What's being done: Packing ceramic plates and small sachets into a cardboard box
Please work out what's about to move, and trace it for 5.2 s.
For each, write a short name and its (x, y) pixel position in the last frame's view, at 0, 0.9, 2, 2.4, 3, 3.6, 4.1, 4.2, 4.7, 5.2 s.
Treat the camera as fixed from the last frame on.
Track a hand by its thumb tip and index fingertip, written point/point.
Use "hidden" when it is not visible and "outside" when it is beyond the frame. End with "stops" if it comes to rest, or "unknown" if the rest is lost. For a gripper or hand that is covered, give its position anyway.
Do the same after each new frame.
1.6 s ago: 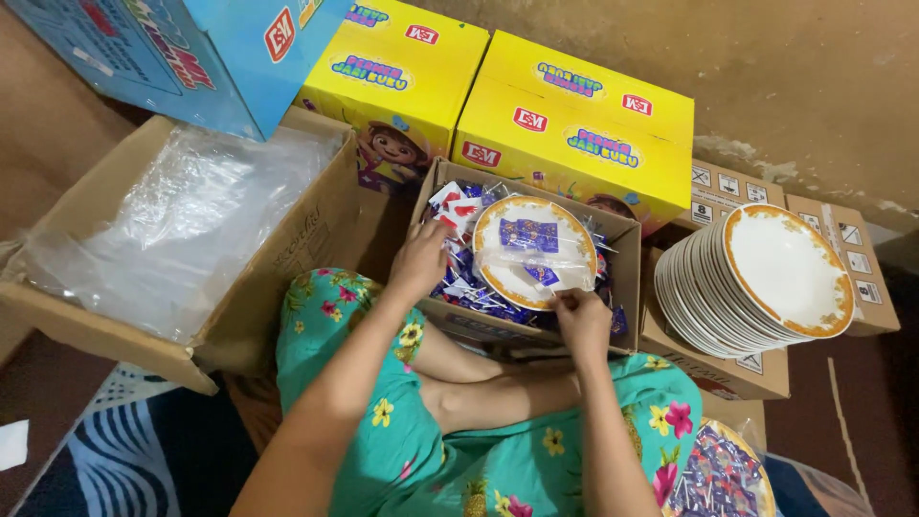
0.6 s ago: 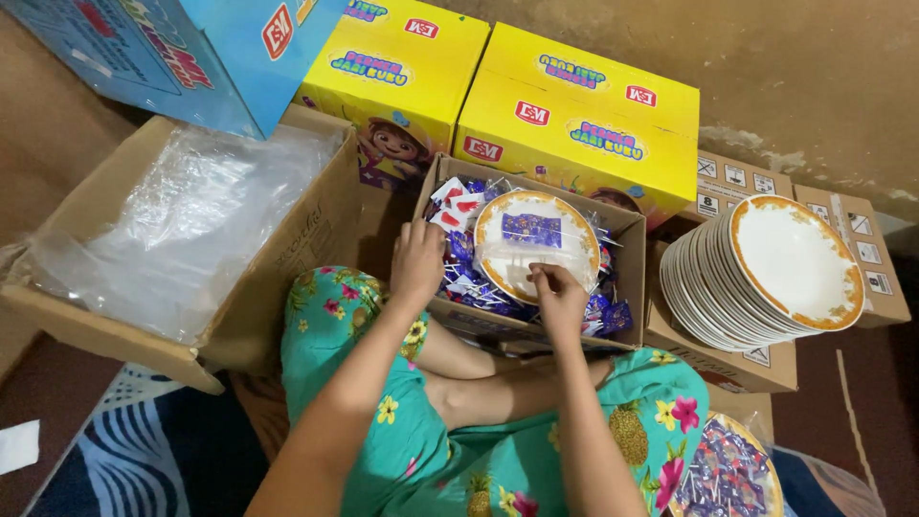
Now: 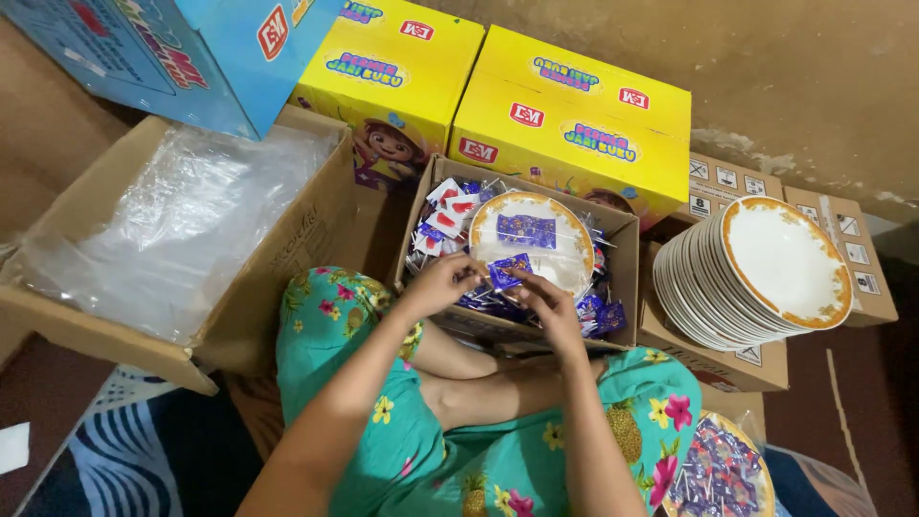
purple lollipop sachet: (510, 270) (493, 270) (548, 264) hidden hidden hidden hidden hidden hidden hidden
purple lollipop sachet: hidden hidden hidden hidden (460, 233) (496, 257) (492, 269) (490, 271) (496, 278) (546, 261)
purple lollipop sachet: hidden hidden hidden hidden (449, 223) (467, 249) (473, 260) stops
left hand: (482, 282)/(482, 277) (473, 267)/(474, 264) (444, 256)/(453, 248) (458, 268)/(463, 254) (443, 235)/(440, 229) (484, 263)/(475, 246) (491, 275)/(482, 252) (483, 267)/(474, 249) (475, 253)/(466, 245) (471, 252)/(466, 244)
right hand: (518, 291)/(514, 271) (520, 294)/(521, 287) (542, 271)/(541, 259) (542, 290)/(534, 282) (546, 288)/(538, 281) (501, 267)/(503, 271) (503, 277)/(501, 267) (505, 281)/(509, 263) (533, 298)/(534, 296) (556, 281)/(558, 281)

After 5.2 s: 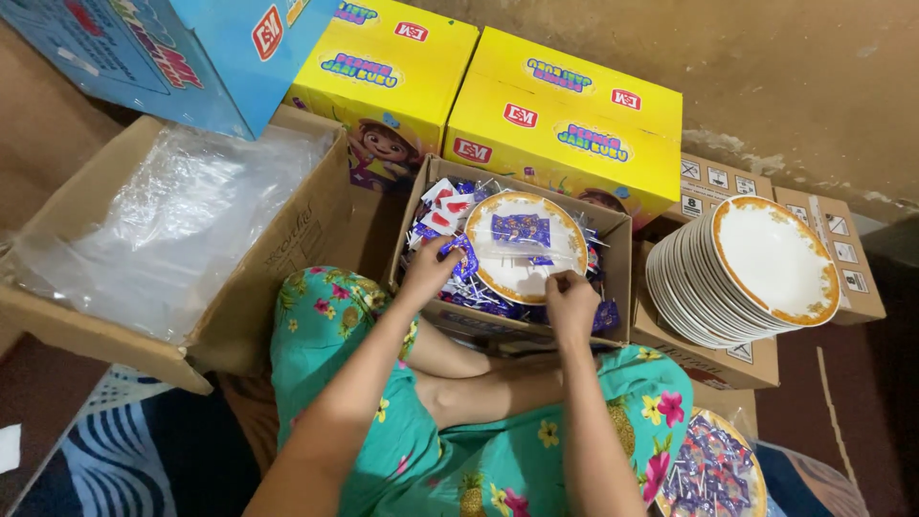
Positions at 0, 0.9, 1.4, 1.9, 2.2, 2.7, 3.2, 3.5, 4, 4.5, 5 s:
purple lollipop sachet: (461, 257) (472, 261) (480, 269) (511, 262) (515, 257) hidden hidden hidden hidden hidden hidden
purple and red lollipop sachet: hidden hidden hidden hidden hidden hidden hidden hidden (493, 271) (486, 298) (486, 298)
left hand: (466, 252)/(462, 244) (467, 258)/(467, 245) (469, 250)/(471, 242) (449, 237)/(453, 231) (451, 240)/(454, 234) (452, 243)/(453, 234) (434, 236)/(445, 221) (440, 259)/(454, 224) (436, 239)/(445, 218) (442, 238)/(430, 215) (445, 240)/(444, 225)
right hand: (550, 280)/(552, 280) (507, 279)/(504, 276) (506, 304)/(507, 298) (522, 285)/(524, 282) (507, 263)/(508, 259) (506, 267)/(502, 255) (514, 280)/(505, 269) (489, 300)/(483, 291) (531, 275)/(529, 272) (533, 283)/(527, 281) (506, 310)/(510, 312)

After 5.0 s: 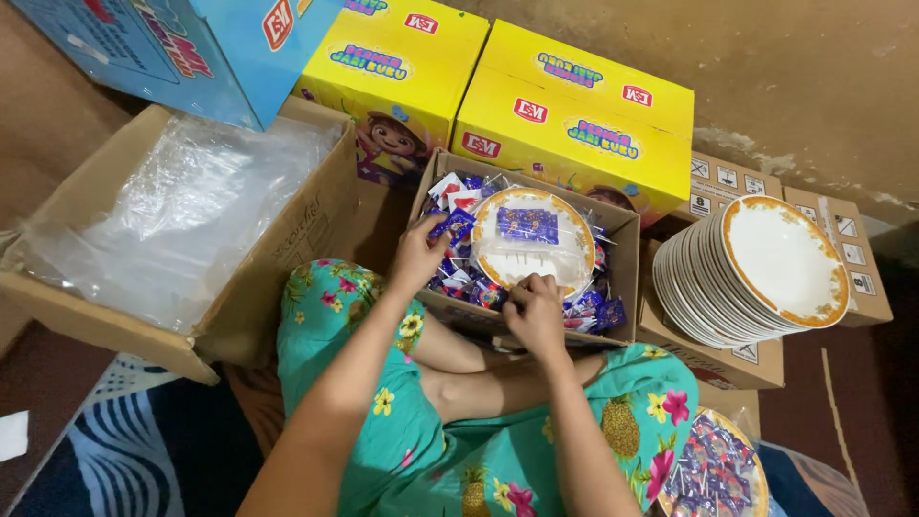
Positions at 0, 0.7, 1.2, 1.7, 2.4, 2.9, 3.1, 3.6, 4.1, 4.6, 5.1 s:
purple lollipop sachet: (454, 227) (479, 274) (499, 269) (508, 257) hidden hidden hidden hidden hidden hidden hidden
purple lollipop sachet with white back: hidden hidden (462, 231) (462, 231) (441, 224) (461, 247) (465, 252) (513, 256) (527, 262) (522, 260) hidden
left hand: (449, 235)/(449, 220) (479, 262)/(479, 252) (449, 255)/(452, 243) (450, 256)/(451, 239) (448, 231)/(440, 202) (463, 246)/(449, 242) (465, 251)/(453, 248) (435, 216)/(433, 211) (451, 256)/(451, 231) (439, 247)/(444, 211) (450, 232)/(449, 218)
right hand: (510, 306)/(514, 308) (510, 288)/(510, 285) (529, 286)/(530, 287) (503, 269)/(501, 263) (502, 269)/(498, 264) (476, 288)/(484, 275) (485, 286)/(487, 276) (539, 285)/(536, 279) (538, 284)/(540, 280) (512, 263)/(514, 260) (506, 276)/(506, 273)

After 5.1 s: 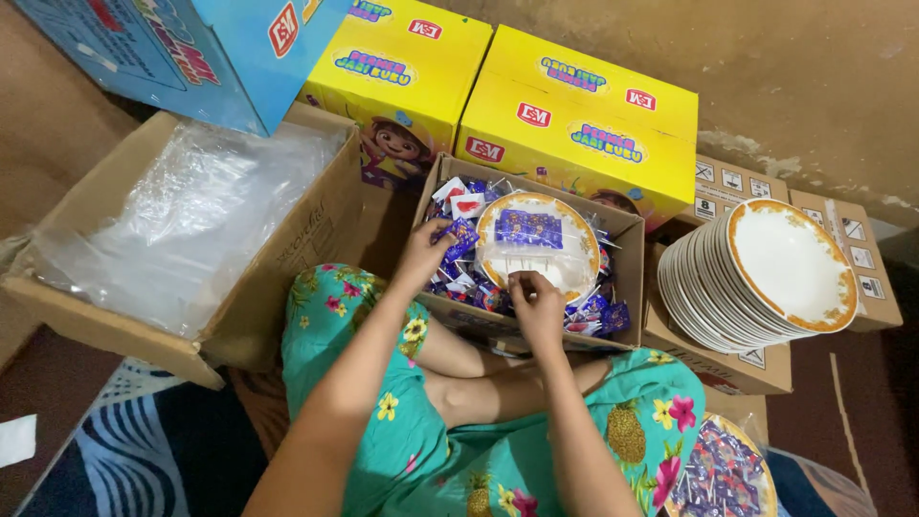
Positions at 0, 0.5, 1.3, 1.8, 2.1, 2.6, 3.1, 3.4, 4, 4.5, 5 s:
purple lollipop sachet with white back: (458, 237) (484, 242) (497, 264) (530, 275) (559, 266) hidden hidden hidden hidden hidden hidden
purple lollipop sachet with white back: hidden hidden hidden hidden (452, 226) (462, 230) (485, 262) (483, 269) (497, 286) (563, 269) (570, 273)
left hand: (455, 236)/(454, 222) (480, 239)/(464, 225) (459, 250)/(466, 228) (471, 260)/(470, 251) (459, 242)/(458, 230) (464, 242)/(457, 228) (485, 267)/(485, 253) (484, 264)/(486, 260) (447, 225)/(447, 222) (453, 233)/(448, 227) (456, 234)/(452, 228)
right hand: (511, 280)/(510, 278) (520, 276)/(516, 270) (525, 284)/(524, 280) (551, 302)/(552, 299) (557, 272)/(555, 267) (533, 271)/(529, 262) (525, 272)/(527, 254) (520, 275)/(520, 268) (530, 304)/(530, 301) (578, 293)/(575, 285) (583, 310)/(581, 302)

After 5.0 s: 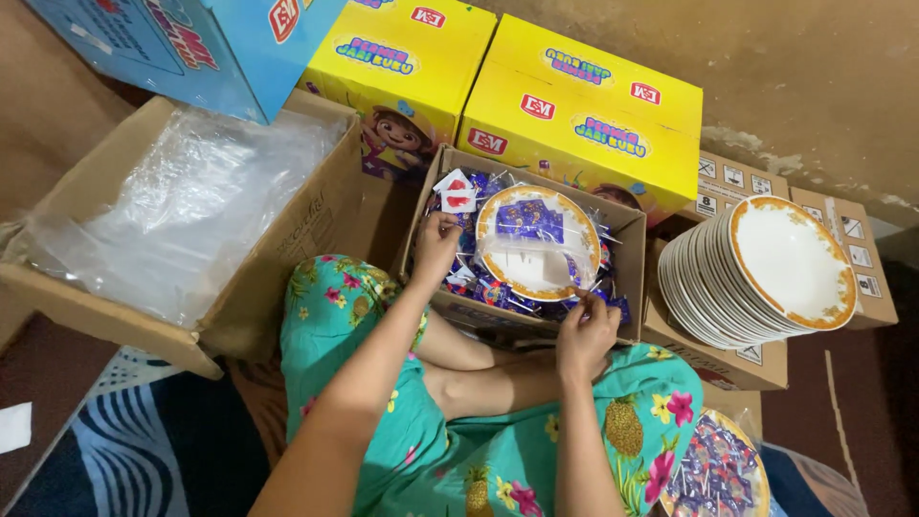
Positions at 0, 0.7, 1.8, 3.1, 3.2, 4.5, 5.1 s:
purple lollipop sachet with white back: (572, 269) (584, 242) hidden hidden hidden hidden hidden
left hand: (458, 227)/(453, 221) (459, 229)/(455, 224) (459, 233)/(458, 227) (483, 246)/(479, 239) (481, 244)/(478, 239) (468, 237)/(466, 232) (467, 236)/(467, 231)
right hand: (584, 306)/(582, 297) (576, 273)/(572, 264) (538, 261)/(546, 242) (529, 261)/(542, 250) (534, 262)/(545, 253) (525, 266)/(548, 257) (522, 266)/(542, 258)

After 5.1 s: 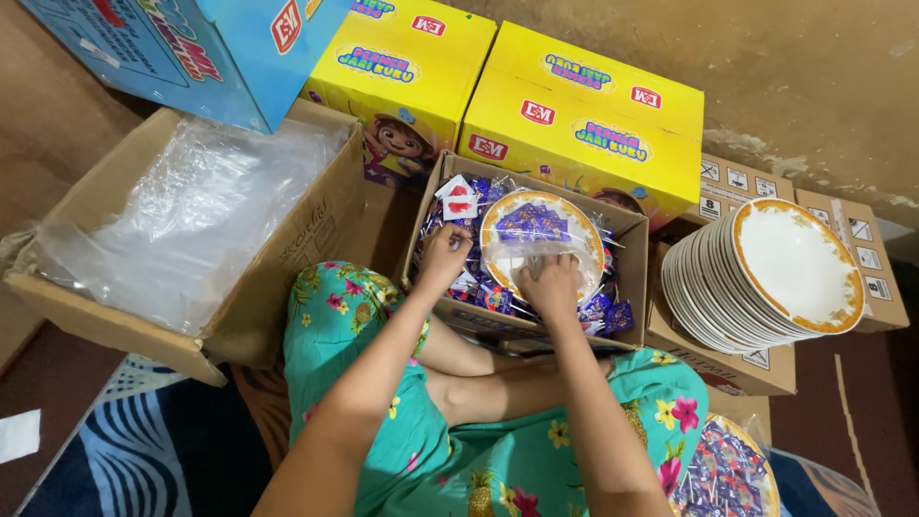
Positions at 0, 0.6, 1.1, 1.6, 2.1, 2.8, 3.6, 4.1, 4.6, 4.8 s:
purple lollipop sachet: hidden hidden hidden hidden (463, 223) (491, 275) (518, 286) (511, 270) stops
left hand: (470, 242)/(469, 238) (469, 243)/(469, 239) (468, 244)/(468, 238) (471, 243)/(467, 216) (459, 226)/(454, 216) (489, 275)/(481, 258) (442, 231)/(440, 217) (452, 256)/(467, 244) (456, 242)/(459, 235) (477, 250)/(481, 244)
right hand: (524, 272)/(544, 264) (531, 271)/(542, 265) (515, 276)/(515, 262) (524, 280)/(530, 262) (539, 277)/(534, 269) (520, 292)/(530, 263) (546, 288)/(540, 286) (531, 295)/(527, 277) (527, 291)/(526, 280) (530, 287)/(534, 276)

